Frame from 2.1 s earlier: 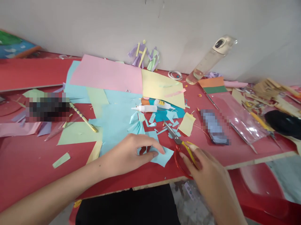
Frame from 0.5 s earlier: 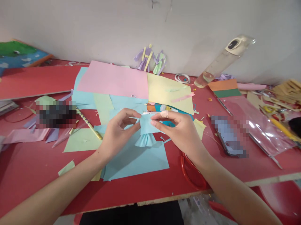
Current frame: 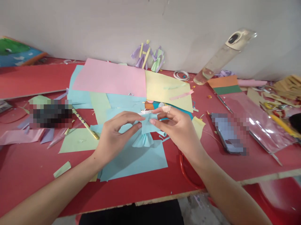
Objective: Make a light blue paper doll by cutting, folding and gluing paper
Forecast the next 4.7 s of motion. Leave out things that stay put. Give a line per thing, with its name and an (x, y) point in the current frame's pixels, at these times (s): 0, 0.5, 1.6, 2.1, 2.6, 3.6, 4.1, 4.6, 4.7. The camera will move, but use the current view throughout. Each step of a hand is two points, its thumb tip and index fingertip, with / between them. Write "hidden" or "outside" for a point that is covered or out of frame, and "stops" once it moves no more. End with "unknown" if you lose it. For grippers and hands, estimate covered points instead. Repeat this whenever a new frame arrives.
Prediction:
small light blue paper piece: (149, 124) (150, 124) (145, 129) (145, 129) (141, 129) stops
light blue paper doll with pleated skirt: (143, 139) (145, 141) (142, 143) (141, 145) (135, 144) (139, 142) stops
left hand: (140, 124)/(145, 120) (140, 125)/(145, 120) (138, 121)/(138, 122) (141, 121)/(139, 121) (139, 119)/(137, 121) stops
right hand: (151, 119)/(152, 115) (151, 117)/(150, 115) (147, 122)/(149, 121) (147, 122)/(151, 123) (143, 131)/(148, 126) (147, 124)/(149, 121) stops

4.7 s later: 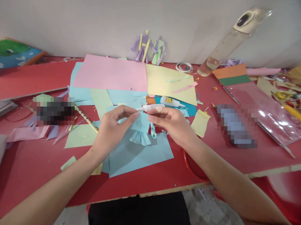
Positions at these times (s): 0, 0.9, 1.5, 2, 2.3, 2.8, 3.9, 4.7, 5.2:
left hand: (139, 113)/(138, 116) (140, 114)/(141, 113) (140, 114)/(141, 115) (141, 116)/(141, 117) (141, 116)/(141, 116) (141, 116)/(143, 116) (140, 118)/(147, 118) (138, 117)/(146, 117) (137, 115)/(145, 116)

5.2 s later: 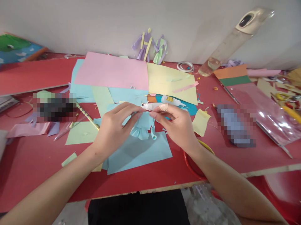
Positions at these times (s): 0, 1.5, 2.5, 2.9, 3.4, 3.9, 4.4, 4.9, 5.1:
small light blue paper piece: (145, 121) (148, 126) (151, 143) (149, 147) hidden hidden hidden hidden hidden
light blue paper doll with pleated skirt: (142, 133) (143, 137) (147, 158) (144, 160) (148, 144) (143, 128) stops
left hand: (139, 113)/(146, 114) (142, 117)/(149, 116) (149, 129)/(156, 132) (151, 133)/(158, 138) (143, 115)/(149, 116) (144, 115)/(143, 116) (143, 116)/(143, 115) (142, 119)/(149, 115) (142, 119)/(149, 118)
right hand: (151, 113)/(151, 115) (153, 117)/(157, 120) (162, 142)/(139, 124) (154, 150)/(147, 135) (146, 124)/(150, 124) (149, 113)/(147, 114) (149, 113)/(147, 114) (150, 114)/(151, 113) (151, 115)/(154, 114)

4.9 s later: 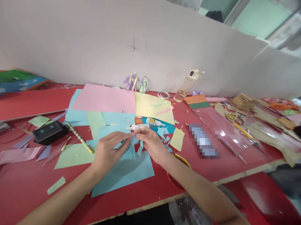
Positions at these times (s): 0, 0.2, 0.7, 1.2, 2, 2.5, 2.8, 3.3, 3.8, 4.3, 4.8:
left hand: (129, 139)/(134, 136) (129, 139)/(134, 138) (130, 139)/(134, 139) (129, 138)/(134, 137) (129, 136)/(132, 134) (130, 136)/(132, 136) (130, 136)/(131, 137) (129, 135)/(131, 136) (126, 134)/(128, 133) stops

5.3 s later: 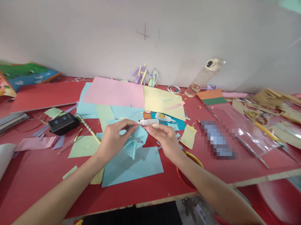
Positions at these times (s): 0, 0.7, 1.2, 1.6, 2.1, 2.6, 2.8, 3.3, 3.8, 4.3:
light blue paper doll with pleated skirt: (135, 142) (134, 144) (136, 144) (136, 146) (136, 146) (137, 146) (136, 145) (137, 145) (138, 148) (137, 145)
left hand: (137, 127)/(139, 127) (137, 130)/(140, 131) (138, 130)/(139, 131) (136, 132)/(139, 135) (136, 132)/(140, 135) (139, 134)/(142, 134) (138, 133)/(141, 133) (138, 133)/(141, 134) (139, 134)/(143, 135) (138, 132)/(141, 132)
right hand: (147, 129)/(145, 129) (143, 132)/(143, 132) (144, 131)/(144, 131) (142, 133)/(142, 131) (142, 134)/(143, 134) (142, 135)/(142, 135) (144, 132)/(143, 134) (144, 134)/(144, 134) (142, 133)/(142, 134) (145, 132)/(145, 132)

